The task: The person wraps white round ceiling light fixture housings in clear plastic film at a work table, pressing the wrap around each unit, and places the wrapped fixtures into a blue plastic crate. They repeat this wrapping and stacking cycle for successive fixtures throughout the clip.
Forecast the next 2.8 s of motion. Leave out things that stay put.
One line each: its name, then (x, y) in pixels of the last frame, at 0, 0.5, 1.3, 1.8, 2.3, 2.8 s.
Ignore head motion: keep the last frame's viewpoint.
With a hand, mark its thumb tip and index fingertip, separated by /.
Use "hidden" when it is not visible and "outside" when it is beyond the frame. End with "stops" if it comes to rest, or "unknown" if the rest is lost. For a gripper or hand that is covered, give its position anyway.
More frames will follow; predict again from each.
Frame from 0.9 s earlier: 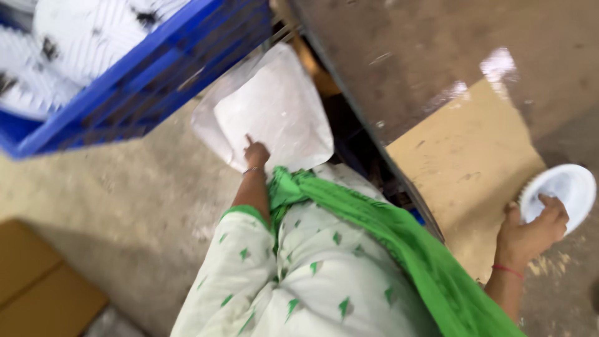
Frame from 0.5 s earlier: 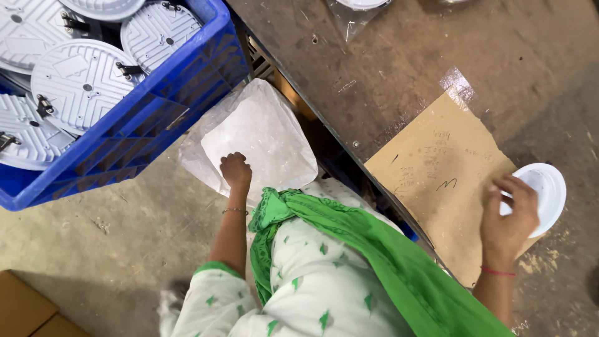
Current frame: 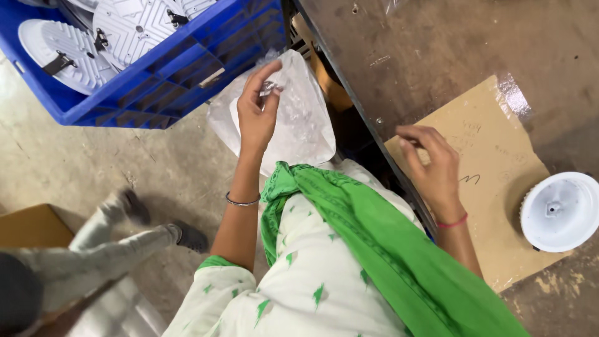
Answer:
clear plastic film bag: (285, 108) (380, 115) (458, 158) (534, 201) (505, 163) (463, 117)
left hand: (275, 96)/(278, 67) (364, 95)/(380, 50) (537, 136)/(544, 120) (472, 206)/(479, 208) (468, 123)/(463, 117) (420, 83)/(434, 62)
right hand: (404, 141)/(403, 130) (402, 134)/(396, 117) (503, 161)/(489, 150) (578, 190)/outside (489, 169)/(555, 135) (436, 155)/(495, 121)

